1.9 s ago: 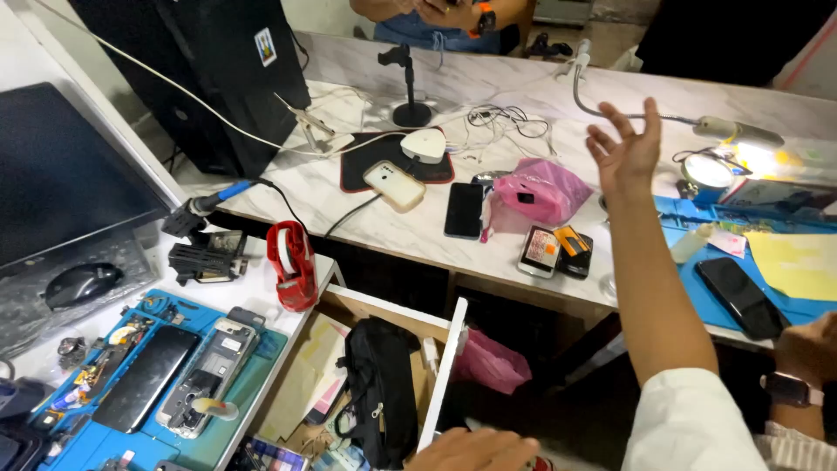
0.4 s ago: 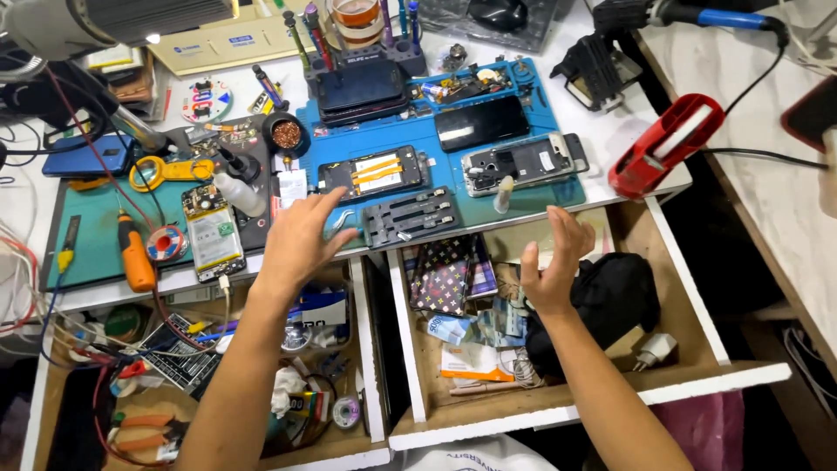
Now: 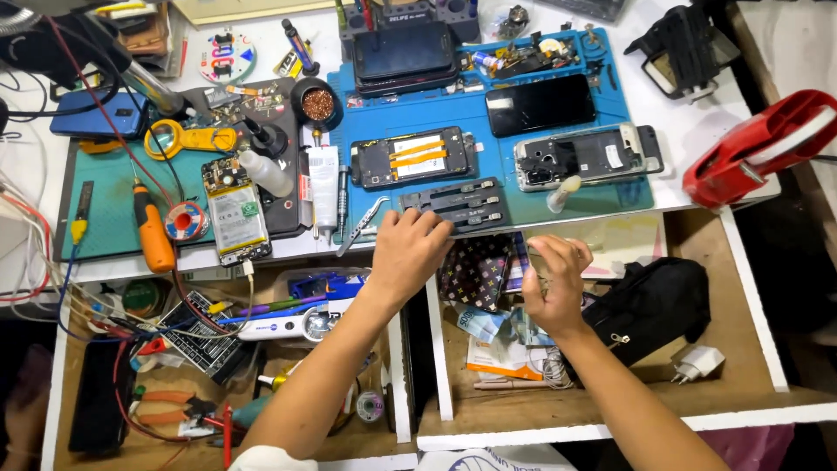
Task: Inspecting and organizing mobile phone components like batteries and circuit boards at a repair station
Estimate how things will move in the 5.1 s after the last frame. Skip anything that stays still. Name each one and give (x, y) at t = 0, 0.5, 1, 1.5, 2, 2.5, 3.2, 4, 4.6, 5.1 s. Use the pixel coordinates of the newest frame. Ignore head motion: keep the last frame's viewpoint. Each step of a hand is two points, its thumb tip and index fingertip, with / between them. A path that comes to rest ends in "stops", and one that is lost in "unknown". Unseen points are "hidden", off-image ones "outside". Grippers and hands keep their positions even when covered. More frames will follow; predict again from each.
white B-7000 glue tube: (323, 183) (323, 183) (323, 183) (323, 183) (323, 183) (319, 169) (487, 294) (499, 296) (501, 298) (492, 300)
left hand: (447, 238)/(446, 229) (379, 288)/(382, 286) (394, 292)/(409, 290) (377, 239)/(378, 237) (313, 232)/(299, 224) (311, 204)/(297, 200) (423, 282)/(419, 265) (455, 305)/(476, 301) (458, 305)/(477, 301) (462, 310)/(472, 309)
right hand: (526, 267)/(533, 241) (525, 268)/(523, 246) (537, 275)/(530, 252) (541, 273)/(538, 249) (526, 275)/(515, 254) (520, 282)/(508, 265) (484, 315)/(478, 290) (491, 304)/(487, 279) (494, 305)/(489, 280) (488, 303)/(486, 277)

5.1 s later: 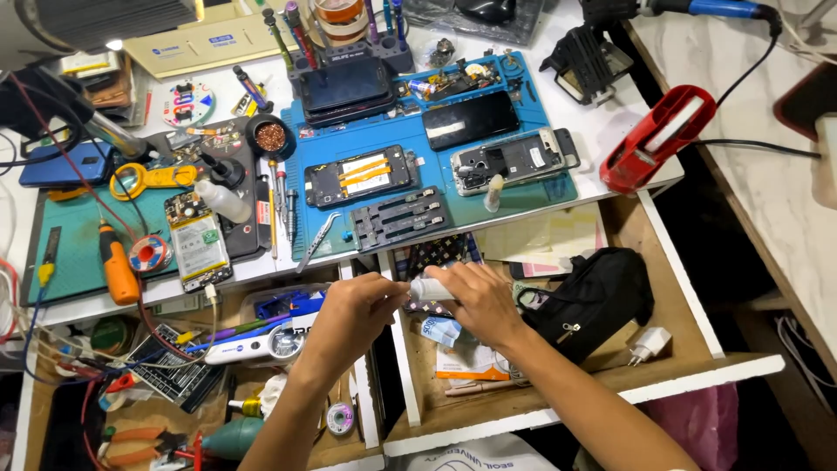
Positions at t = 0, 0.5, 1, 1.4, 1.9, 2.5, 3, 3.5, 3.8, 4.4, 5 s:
left hand: (400, 297)/(407, 294) (411, 284)/(385, 296) (408, 279)/(387, 297) (412, 306)/(401, 274) (404, 289)/(395, 286) (401, 299)/(390, 278) (400, 289)/(393, 280) (401, 296)/(395, 290) (396, 287)/(382, 296) (397, 295)/(394, 297) (396, 298)/(400, 295)

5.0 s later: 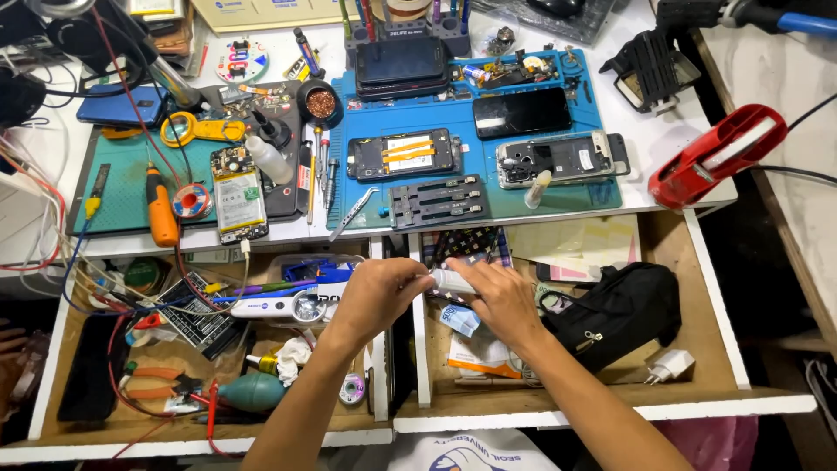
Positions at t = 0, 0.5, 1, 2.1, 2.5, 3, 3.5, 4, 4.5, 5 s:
white B-7000 glue tube: (452, 281) (454, 283) (459, 283) (329, 351) stops
crumpled white tissue: (293, 356) (293, 356) (293, 356) (364, 307) (397, 285) (506, 259) (464, 277) (500, 297) hidden hidden
left hand: (429, 280)/(434, 277) (429, 281)/(429, 281) (448, 298)/(439, 273) (290, 352)/(286, 353) (387, 297)/(384, 293) (466, 293)/(480, 284) (476, 289)/(473, 270) (507, 319)/(512, 306) (477, 179)/(481, 175) (488, 178)/(488, 175)
right hand: (460, 290)/(451, 261) (458, 292)/(452, 263) (454, 299)/(446, 262) (497, 271)/(470, 238) (506, 252)/(453, 247) (509, 256)/(493, 268) (492, 274)/(454, 249) (525, 260)/(475, 241) (466, 260)/(446, 272) (457, 277)/(457, 292)

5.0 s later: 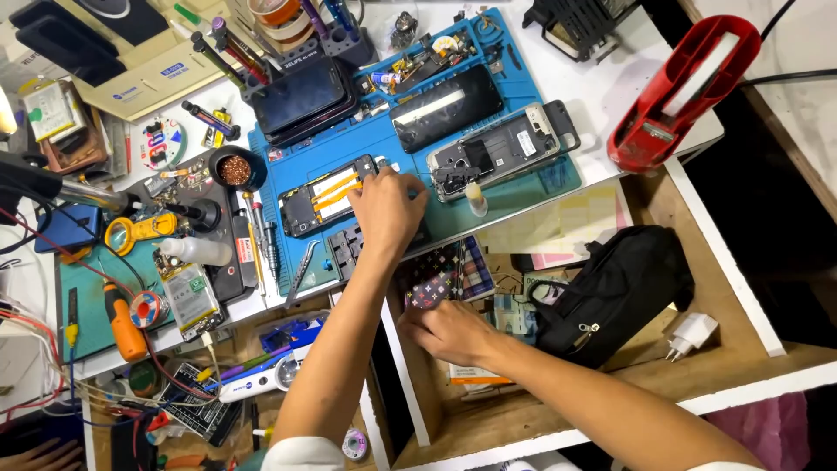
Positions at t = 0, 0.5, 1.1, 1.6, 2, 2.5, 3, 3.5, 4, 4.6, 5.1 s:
crumpled white tissue: hidden hidden hidden hidden (432, 348) (440, 339) (435, 326) (431, 314) (428, 303) (429, 311) hidden
left hand: (421, 197)/(420, 194) (418, 197)/(417, 193) (397, 314)/(396, 309) (389, 322)/(392, 313) (391, 325)/(395, 320) (401, 319)/(401, 313) (393, 271)/(375, 245) (373, 259)/(360, 245) (382, 296)/(380, 295) (379, 304)/(377, 309) (350, 269)/(346, 269)
right hand: (405, 325)/(414, 336) (408, 316)/(413, 329) (409, 308)/(400, 306) (402, 312)/(400, 324) (401, 320)/(396, 323) (410, 313)/(409, 315) (417, 314)/(423, 319) (419, 313)/(422, 318) (411, 325)/(412, 325) (411, 326)/(414, 334) (396, 314)/(400, 328)

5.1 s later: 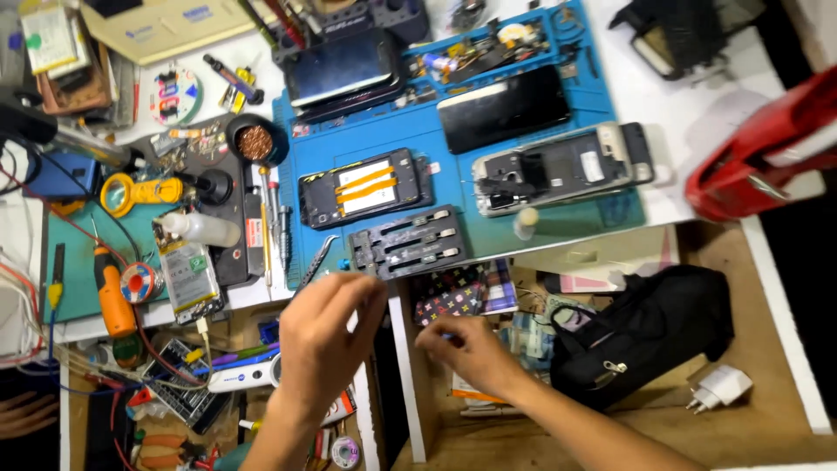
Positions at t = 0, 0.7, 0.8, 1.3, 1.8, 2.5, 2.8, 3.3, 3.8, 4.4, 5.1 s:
crumpled white tissue: hidden hidden hidden hidden (446, 377) (434, 393) (433, 393) (421, 385) (419, 374) (454, 433) hidden
left hand: (384, 290)/(380, 290) (586, 83)/(583, 91) (583, 89)/(578, 99) (556, 171)/(566, 146) (462, 389)/(436, 353) (415, 403)/(416, 388) (419, 399)/(410, 380) (412, 393)/(404, 371) (395, 391)/(383, 374) (440, 435)/(439, 422) (464, 466)/(475, 451)
right hand: (420, 338)/(420, 350) (421, 346)/(429, 347) (419, 346)/(430, 346) (438, 322)/(434, 334) (445, 359)/(411, 307) (429, 373)/(418, 367) (426, 371)/(424, 367) (425, 383)/(427, 384) (445, 356)/(426, 349) (467, 430)/(454, 420) outside

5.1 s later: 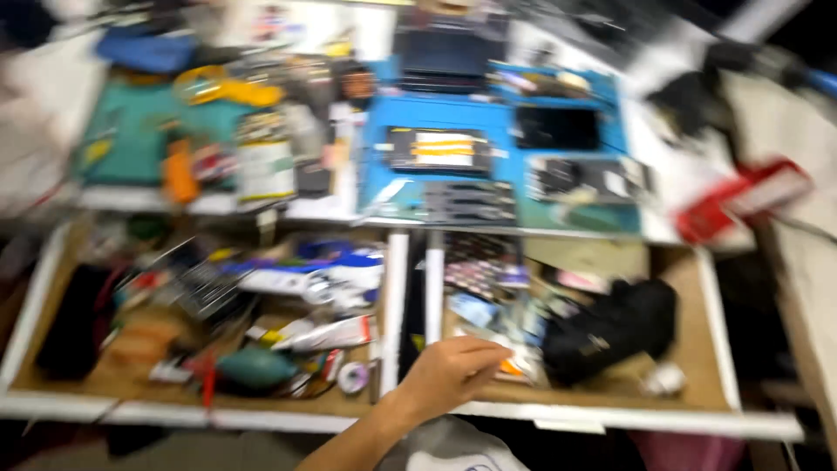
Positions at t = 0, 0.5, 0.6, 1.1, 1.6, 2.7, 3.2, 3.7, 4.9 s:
opened phone with exposed silver battery and circuit board: (264, 160) (264, 160) (264, 160) (248, 162) (246, 192) (322, 292) (327, 290) (326, 292) (335, 283)
left hand: (494, 364)/(505, 354) (272, 213)/(220, 183) (274, 205)/(214, 179) (284, 204)/(212, 159) (274, 237)/(207, 183) (324, 343)/(267, 277) (293, 304)/(290, 290) (303, 294)/(300, 280) (316, 310)/(330, 277)

